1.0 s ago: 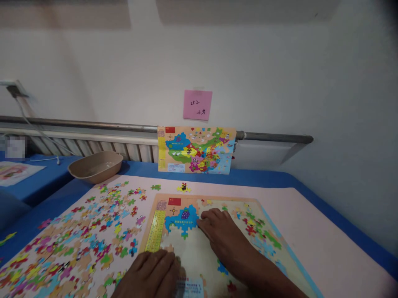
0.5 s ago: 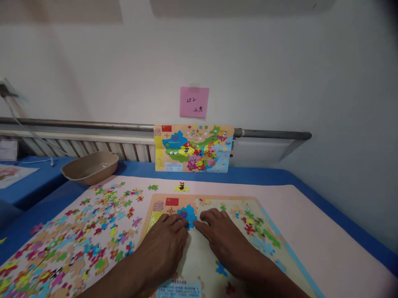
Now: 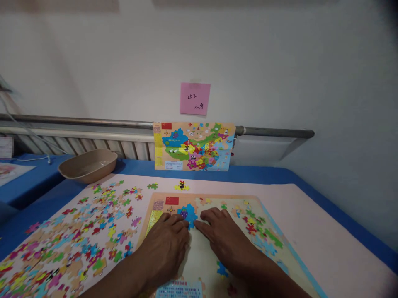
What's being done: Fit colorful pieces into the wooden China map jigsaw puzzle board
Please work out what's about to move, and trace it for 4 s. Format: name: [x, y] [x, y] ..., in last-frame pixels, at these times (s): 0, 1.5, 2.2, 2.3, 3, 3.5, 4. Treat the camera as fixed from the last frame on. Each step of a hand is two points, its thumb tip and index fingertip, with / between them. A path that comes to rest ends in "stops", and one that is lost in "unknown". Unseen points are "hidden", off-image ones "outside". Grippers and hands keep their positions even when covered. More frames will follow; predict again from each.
right hand: [213, 234]/[192, 226] [214, 240]/[196, 237] [213, 240]/[196, 236] [213, 240]/[197, 236] [211, 239]/[197, 238] [213, 241]/[195, 237] [204, 226]/[201, 232]

